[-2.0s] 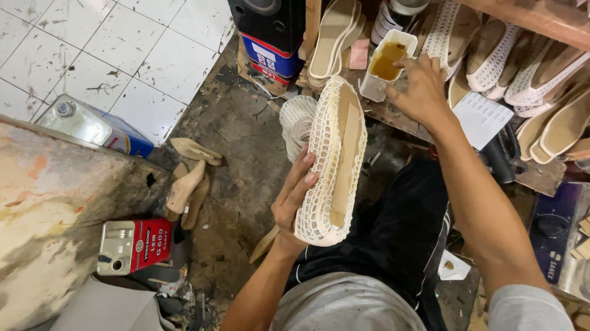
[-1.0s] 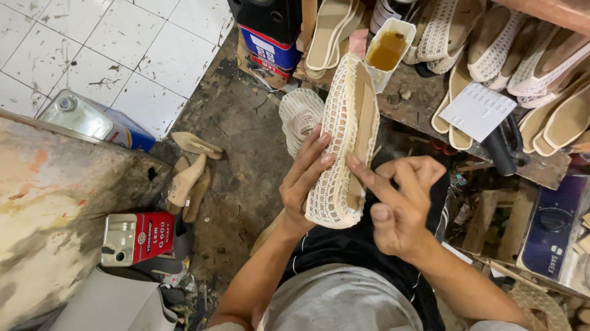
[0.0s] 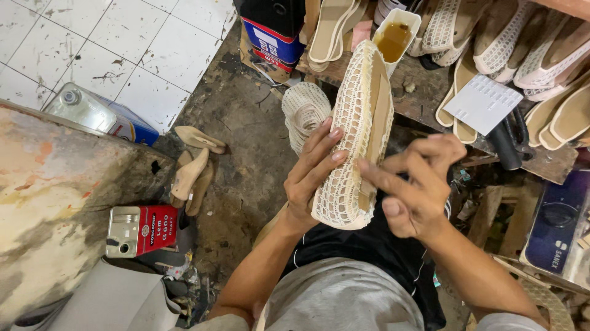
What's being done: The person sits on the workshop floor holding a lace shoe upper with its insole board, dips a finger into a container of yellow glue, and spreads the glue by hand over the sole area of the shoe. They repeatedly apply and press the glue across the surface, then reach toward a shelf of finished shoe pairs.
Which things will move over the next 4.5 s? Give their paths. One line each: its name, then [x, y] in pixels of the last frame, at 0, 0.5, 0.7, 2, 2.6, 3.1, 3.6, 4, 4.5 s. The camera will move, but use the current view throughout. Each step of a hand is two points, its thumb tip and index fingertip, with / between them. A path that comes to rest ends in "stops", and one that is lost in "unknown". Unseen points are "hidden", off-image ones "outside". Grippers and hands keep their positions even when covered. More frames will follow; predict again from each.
cream lace shoe with tan insole board: [355, 137] [355, 138] [354, 137] [332, 127] [361, 140] [358, 142] [359, 143] [360, 145] [362, 153]
left hand: [354, 179]/[344, 151] [356, 180]/[345, 149] [357, 180]/[344, 147] [338, 160]/[325, 135] [360, 179]/[352, 151] [359, 180]/[350, 148] [358, 178]/[352, 147] [360, 178]/[351, 145] [366, 184]/[354, 143]
right hand: [387, 202]/[364, 166] [389, 207]/[364, 175] [383, 214]/[359, 184] [391, 165]/[357, 135] [406, 201]/[377, 157] [407, 218]/[372, 176] [395, 204]/[368, 163] [390, 221]/[369, 184] [397, 220]/[367, 178]

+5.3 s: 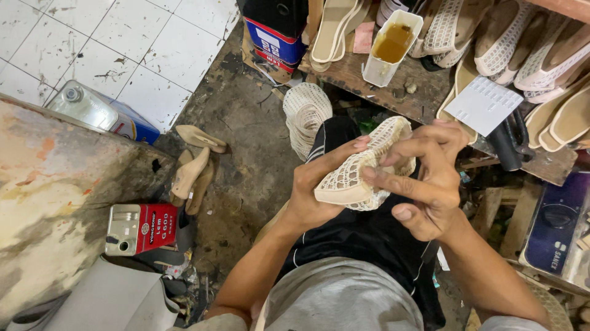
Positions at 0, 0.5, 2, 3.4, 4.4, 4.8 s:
cream lace shoe with tan insole board: [363, 167] [361, 177] [353, 171] [345, 174] [345, 182] [343, 185]
left hand: [366, 189]/[362, 142] [372, 206]/[365, 145] [321, 153]/[325, 135] [319, 148]/[335, 118] [323, 154]/[332, 125] [315, 152]/[333, 125]
right hand: [396, 213]/[369, 171] [389, 210]/[369, 168] [405, 100]/[398, 83] [363, 162]/[374, 108] [365, 154]/[370, 113] [360, 161]/[364, 119]

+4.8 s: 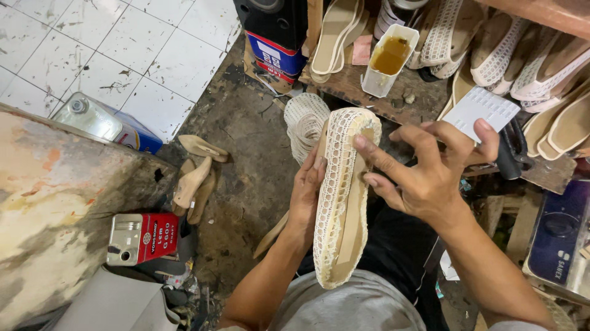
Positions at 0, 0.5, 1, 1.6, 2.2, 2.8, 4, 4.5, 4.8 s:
cream lace shoe with tan insole board: [344, 196] [342, 196] [341, 197] [341, 197] [342, 195] [338, 193] [334, 177] [340, 182] [341, 182]
left hand: [316, 164]/[334, 137] [312, 165]/[331, 135] [312, 163]/[336, 138] [316, 162]/[334, 137] [321, 161]/[327, 138] [309, 161]/[328, 136] [309, 155]/[318, 130] [313, 162]/[323, 130] [315, 165]/[325, 131]
right hand: [360, 173]/[364, 132] [358, 175]/[359, 137] [357, 181]/[354, 148] [374, 161]/[361, 134] [374, 156]/[364, 132] [369, 156]/[364, 129] [366, 159]/[354, 120] [371, 163]/[364, 121] [370, 163]/[364, 124]

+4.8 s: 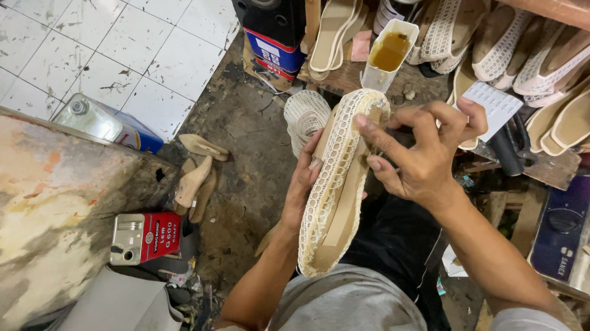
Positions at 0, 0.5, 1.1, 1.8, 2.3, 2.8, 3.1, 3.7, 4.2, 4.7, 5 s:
cream lace shoe with tan insole board: [338, 182] [337, 182] [338, 181] [333, 177] [314, 177] [325, 164] [328, 160] [323, 156] [334, 170] [330, 164] [350, 173]
left hand: [311, 166]/[322, 130] [311, 163]/[322, 131] [311, 162]/[321, 130] [303, 157]/[323, 138] [284, 159]/[320, 145] [293, 146]/[327, 130] [299, 140]/[339, 134] [294, 139]/[331, 131] [302, 151]/[331, 132] [303, 144]/[336, 132] [316, 152]/[363, 141]
right hand: [367, 164]/[360, 123] [362, 183]/[352, 145] [354, 199]/[343, 164] [349, 229]/[333, 199] [368, 72]/[384, 62] [392, 115]/[364, 84] [360, 225]/[326, 194] [353, 213]/[334, 183] [376, 123]/[354, 105] [352, 188]/[338, 163] [434, 152]/[469, 74]

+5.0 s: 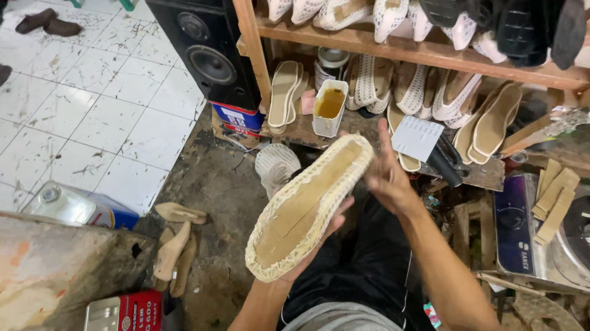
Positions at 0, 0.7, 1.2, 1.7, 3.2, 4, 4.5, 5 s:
cream lace shoe with tan insole board: [308, 208] [407, 197] [536, 206] outside [583, 245] [589, 263] outside outside
left hand: [276, 195]/[313, 179] [355, 163]/[382, 151] [379, 201]/[389, 186] [307, 236]/[298, 213] outside outside unknown
right hand: [368, 178]/[381, 116] [419, 255]/[494, 209] [524, 279]/outside [582, 286]/outside outside outside/[589, 295] [587, 314]/outside outside

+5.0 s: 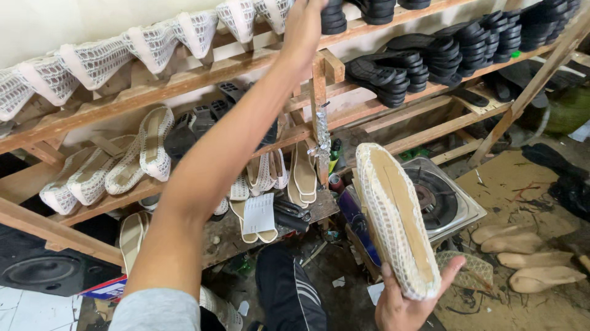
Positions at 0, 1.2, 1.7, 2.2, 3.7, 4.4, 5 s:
cream lace shoe with tan insole board: [396, 221] [307, 98] [308, 98] [304, 96] [295, 105] [295, 105] hidden
left hand: outside outside outside outside outside/[205, 330] outside/[193, 327] outside
right hand: [386, 269]/[459, 260] [305, 107]/[346, 61] [310, 106]/[352, 66] [317, 108]/[341, 66] [263, 293]/[261, 265] [258, 293]/[255, 266] [272, 288]/[272, 262]

